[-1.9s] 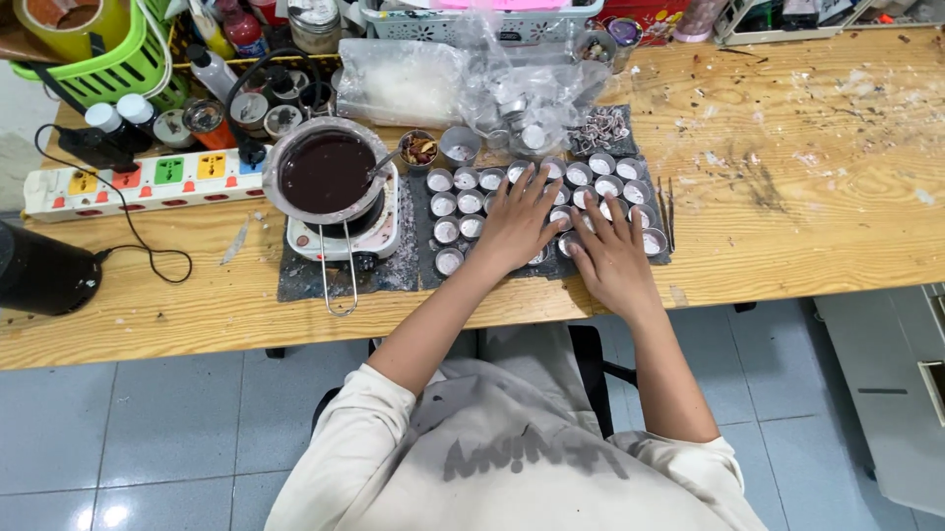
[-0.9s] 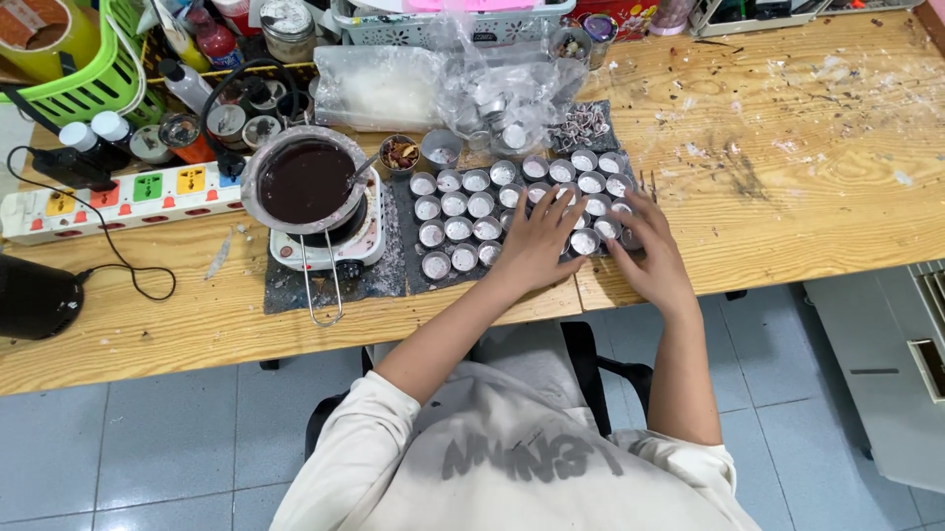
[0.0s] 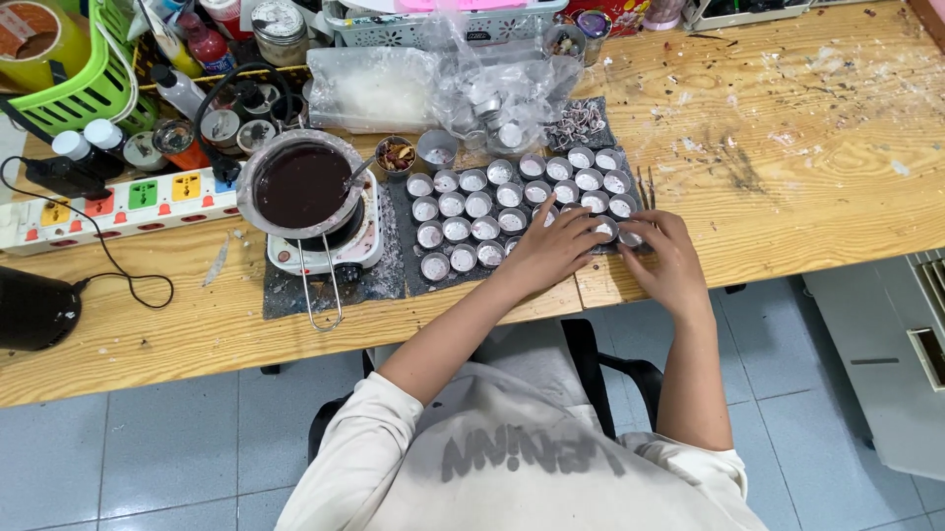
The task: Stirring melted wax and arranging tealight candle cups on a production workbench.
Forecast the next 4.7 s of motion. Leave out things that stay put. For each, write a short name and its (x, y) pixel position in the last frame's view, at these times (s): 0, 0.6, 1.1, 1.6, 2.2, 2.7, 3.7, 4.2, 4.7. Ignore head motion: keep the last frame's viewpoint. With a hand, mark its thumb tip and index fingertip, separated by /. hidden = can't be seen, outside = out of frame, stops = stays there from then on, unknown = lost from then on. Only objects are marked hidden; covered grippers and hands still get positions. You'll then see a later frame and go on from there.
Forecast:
steel melting pot with wire handle: (301, 184) (301, 184) (301, 184) (301, 184) (301, 184) (291, 194) (289, 200) (284, 198) (280, 203)
metal spoon: (359, 173) (359, 173) (359, 173) (359, 173) (359, 173) (311, 169) (331, 162) (322, 161) (306, 162)
left hand: (587, 263)/(604, 236) (584, 259)/(594, 219) (579, 258)/(596, 223) (538, 239)/(520, 191) (413, 276)/(392, 272) (285, 295)/(273, 279) (230, 282)/(242, 259) (238, 282)/(239, 258) (356, 295)/(326, 290)
right hand: (622, 248)/(624, 223) (613, 253)/(612, 230) (618, 252)/(625, 224) (569, 228)/(572, 183) (394, 197)/(383, 149) (332, 155)/(326, 150) (335, 145)/(330, 151) (361, 102)/(351, 116) (328, 144)/(321, 144)

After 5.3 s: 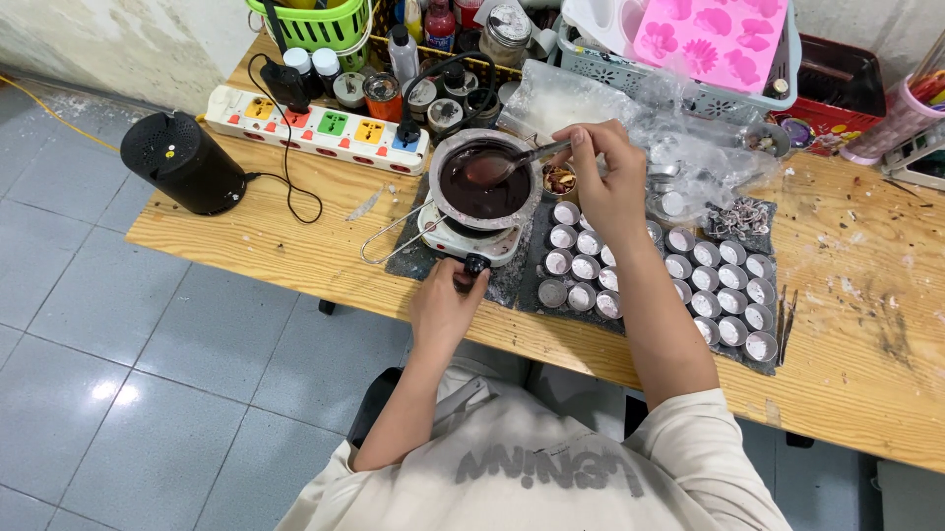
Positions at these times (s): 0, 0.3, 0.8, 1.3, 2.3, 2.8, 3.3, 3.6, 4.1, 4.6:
metal spoon: (520, 159) (531, 152) (520, 170) (514, 176) (488, 185) (474, 190) (525, 162) (538, 179) (547, 176) (556, 173)
left hand: (487, 275)/(464, 280) (486, 272)/(458, 273) (484, 266)/(466, 281) (487, 277)/(456, 273) (441, 236)/(420, 210) (440, 235)/(424, 209) (445, 239)/(427, 211) (455, 246)/(436, 220) (493, 265)/(465, 227) (642, 352)/(657, 304)
right hand: (575, 131)/(559, 137) (578, 131)/(565, 132) (534, 171)/(532, 164) (518, 173)/(517, 165) (478, 119)/(484, 118) (481, 180)/(472, 175) (537, 161)/(530, 149) (550, 164)/(550, 162) (576, 164)/(564, 156) (570, 156)/(561, 157)

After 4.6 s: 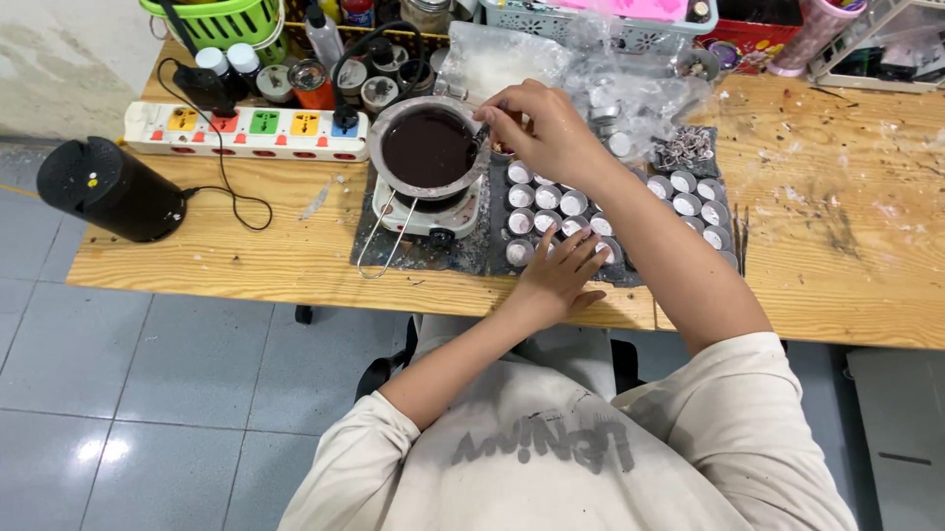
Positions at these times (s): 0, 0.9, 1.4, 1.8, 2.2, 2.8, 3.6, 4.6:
metal spoon: (481, 133) (470, 144) (487, 138) (524, 131) (574, 136) (565, 142) (479, 146) (558, 148)
left hand: (600, 296)/(605, 247) (340, 214)/(401, 224) (407, 212)/(440, 230) (416, 212)/(446, 238) (411, 213)/(441, 238) stops
right hand: (490, 113)/(482, 116) (505, 107)/(492, 117) (540, 94)/(525, 106) (586, 88)/(568, 101) (639, 100)/(620, 111) (595, 132)/(585, 134) (520, 112)/(509, 120) (614, 121)/(600, 131)

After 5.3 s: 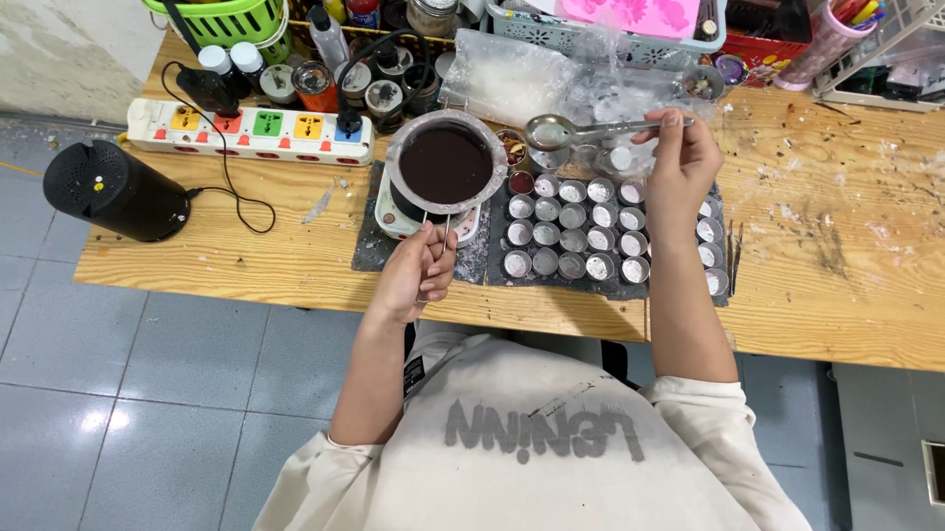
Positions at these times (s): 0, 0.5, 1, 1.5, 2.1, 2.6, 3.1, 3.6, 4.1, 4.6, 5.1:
steel melting pot with wire handle: (446, 162) (533, 178) (563, 193) (548, 185) (534, 175) (545, 184) (560, 195) (534, 176) (544, 184) (567, 197) (558, 193)
metal spoon: (589, 130) (602, 174) (614, 204) (654, 218) (660, 243) (667, 215) (622, 206) (650, 242) (663, 225) (627, 210) (644, 208)
left hand: (426, 221)/(450, 247) (503, 233)/(520, 266) (534, 246)/(548, 279) (522, 240)/(537, 271) (512, 233)/(529, 262) (520, 241)/(535, 273) (532, 249)/(548, 280) (514, 233)/(528, 264) (520, 241)/(535, 270) (538, 250)/(551, 281) (532, 246)/(545, 277)
right hand: (672, 113)/(650, 120) (655, 164)/(640, 167) (689, 182)/(670, 187) (734, 198)/(713, 203) (716, 239)/(700, 242) (743, 217)/(723, 217) (698, 191)/(679, 195) (722, 227)/(701, 233) (743, 217)/(721, 221) (671, 196)/(658, 198) (720, 186)/(699, 194)

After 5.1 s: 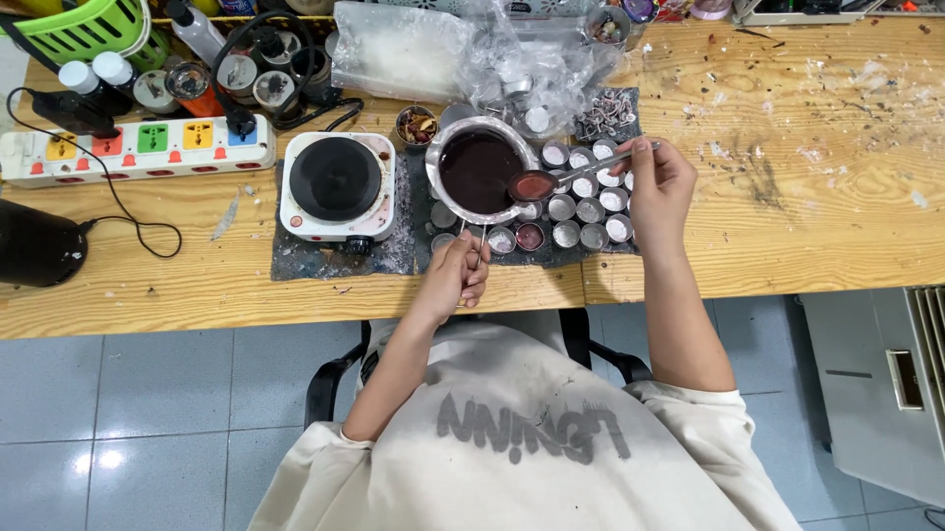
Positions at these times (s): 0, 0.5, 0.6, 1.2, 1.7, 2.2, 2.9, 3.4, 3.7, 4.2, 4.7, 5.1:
steel melting pot with wire handle: (481, 171) (455, 160) (454, 161) (463, 166) (476, 169) (451, 163) (447, 164) (470, 166) (476, 168) (454, 164) stops
metal spoon: (569, 174) (584, 184) (586, 181) (586, 159) (528, 171) (572, 157) (576, 158) (550, 153) (531, 169) (582, 157) (586, 157) (576, 177)
left hand: (463, 230)/(484, 260) (443, 220)/(464, 250) (442, 221)/(463, 251) (448, 226)/(469, 254) (458, 231)/(479, 259) (440, 224)/(461, 252) (438, 225)/(459, 252) (455, 228)/(475, 256) (458, 231)/(479, 259) (444, 226)/(465, 253) stops
right hand: (638, 140)/(620, 151) (644, 157)/(628, 166) (637, 160)/(623, 170) (655, 146)/(639, 151) (580, 139)/(568, 149) (640, 124)/(621, 135) (612, 150)/(602, 156) (602, 140)/(588, 145) (583, 140)/(570, 151) (649, 128)/(630, 140) (641, 135)/(625, 144) (625, 155)/(611, 163)

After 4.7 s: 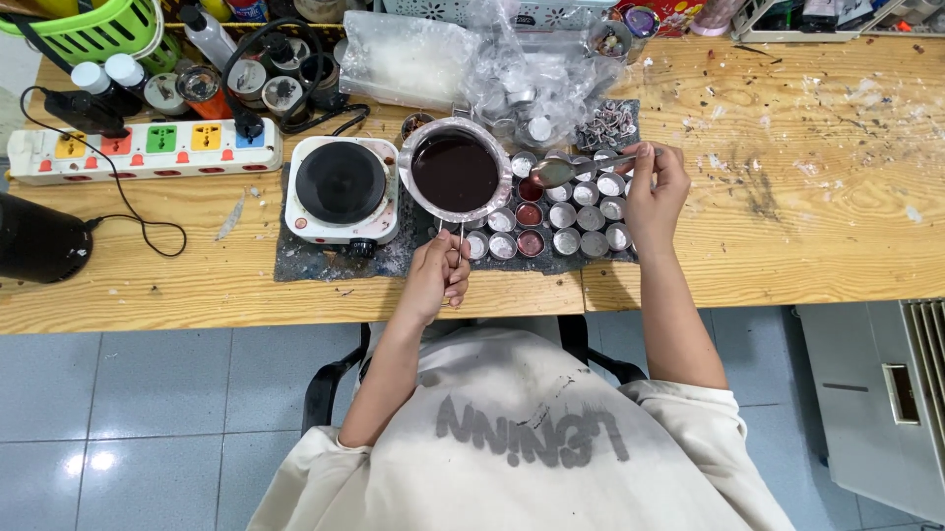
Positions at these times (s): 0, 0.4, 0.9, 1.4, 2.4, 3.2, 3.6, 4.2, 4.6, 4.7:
steel melting pot with wire handle: (455, 171) (457, 172) (466, 174) (479, 176) (450, 168) (457, 171) (465, 172) (449, 168) stops
metal spoon: (589, 167) (579, 185) (571, 159) (532, 177) (584, 141) (547, 143) (526, 163) (581, 143) (579, 139) (576, 136)
left hand: (443, 229)/(463, 256) (444, 230)/(464, 258) (452, 233)/(472, 261) (461, 235)/(481, 265) (438, 228)/(459, 256) (445, 231)/(467, 259) (451, 233)/(472, 262) (436, 229)/(459, 257) stops
right hand: (644, 146)/(628, 154) (627, 165)/(614, 172) (642, 148)/(625, 156) (590, 144)/(575, 154) (632, 124)/(617, 133) (614, 123)/(598, 128) (579, 133)/(564, 141) (632, 123)/(618, 133) (633, 127)/(620, 132) (641, 121)/(625, 128)

